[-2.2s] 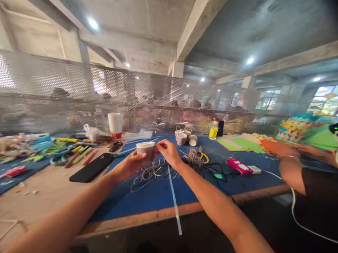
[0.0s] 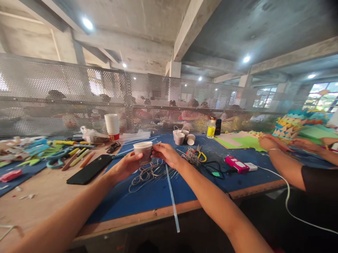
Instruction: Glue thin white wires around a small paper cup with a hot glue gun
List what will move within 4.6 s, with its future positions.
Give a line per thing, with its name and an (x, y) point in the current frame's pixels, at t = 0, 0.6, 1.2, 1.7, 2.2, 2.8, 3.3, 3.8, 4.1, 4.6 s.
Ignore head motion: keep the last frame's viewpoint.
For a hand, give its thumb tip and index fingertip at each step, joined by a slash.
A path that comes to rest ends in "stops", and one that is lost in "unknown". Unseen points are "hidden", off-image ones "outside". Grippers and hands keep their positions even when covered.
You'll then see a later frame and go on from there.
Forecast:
blue hot glue gun: (164, 162) (164, 162) (164, 162) (164, 162) (169, 159) (167, 147) (162, 151) stops
left hand: (143, 154)/(151, 148) (142, 150)/(150, 148) (145, 150)/(148, 150) (143, 150)/(145, 150) (140, 151)/(143, 148) (141, 151)/(144, 149) (143, 152)/(148, 148) stops
right hand: (152, 146)/(153, 149) (148, 151)/(152, 148) (146, 156)/(145, 152) (143, 163)/(140, 155) (176, 161)/(173, 157) (167, 152)/(167, 146) (158, 158)/(159, 158) (158, 158)/(166, 158) stops

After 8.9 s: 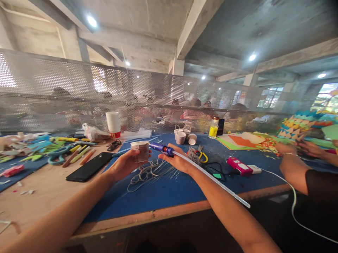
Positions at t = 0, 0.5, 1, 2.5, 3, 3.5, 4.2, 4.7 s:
blue hot glue gun: (164, 149) (164, 150) (170, 144) (163, 164) stops
right hand: (159, 157)/(170, 156) (159, 158)/(169, 156) (169, 151)/(172, 146) (149, 151)/(150, 149) (151, 145)/(153, 147) stops

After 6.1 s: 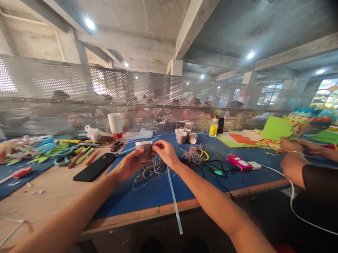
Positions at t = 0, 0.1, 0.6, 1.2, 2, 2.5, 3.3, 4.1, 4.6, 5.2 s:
blue hot glue gun: (166, 163) (166, 163) (166, 163) (166, 163) (169, 156) (169, 154) (164, 149) stops
right hand: (153, 147)/(153, 147) (153, 147)/(153, 147) (151, 147)/(152, 148) (150, 150)/(150, 151) (169, 154)/(170, 152) (173, 159)/(171, 152) (161, 157)/(160, 155) (161, 156)/(165, 155) stops

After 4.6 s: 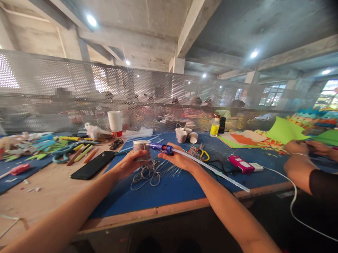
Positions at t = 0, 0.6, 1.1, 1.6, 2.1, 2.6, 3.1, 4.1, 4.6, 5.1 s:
small paper cup wrapped in cord: (142, 150) (142, 150) (141, 150) (142, 151) (142, 151) (141, 150) (141, 150) (136, 146) (136, 146) (141, 149)
blue hot glue gun: (164, 148) (164, 148) (165, 148) (164, 149) (165, 149) (165, 148) (165, 148) (167, 145) (172, 155) (166, 162)
left hand: (148, 152)/(149, 149) (147, 152)/(149, 149) (148, 152)/(149, 149) (149, 153)/(150, 150) (149, 152)/(150, 150) (148, 153)/(149, 150) (147, 152)/(149, 149) (141, 146)/(142, 142) (138, 145)/(141, 142) (145, 150)/(150, 145)
right hand: (159, 155)/(165, 155) (160, 155)/(167, 155) (160, 155)/(168, 155) (160, 155)/(167, 155) (160, 156)/(168, 155) (161, 156)/(167, 155) (161, 154)/(166, 154) (164, 152)/(168, 148) (176, 160)/(176, 155) (152, 152)/(154, 150)

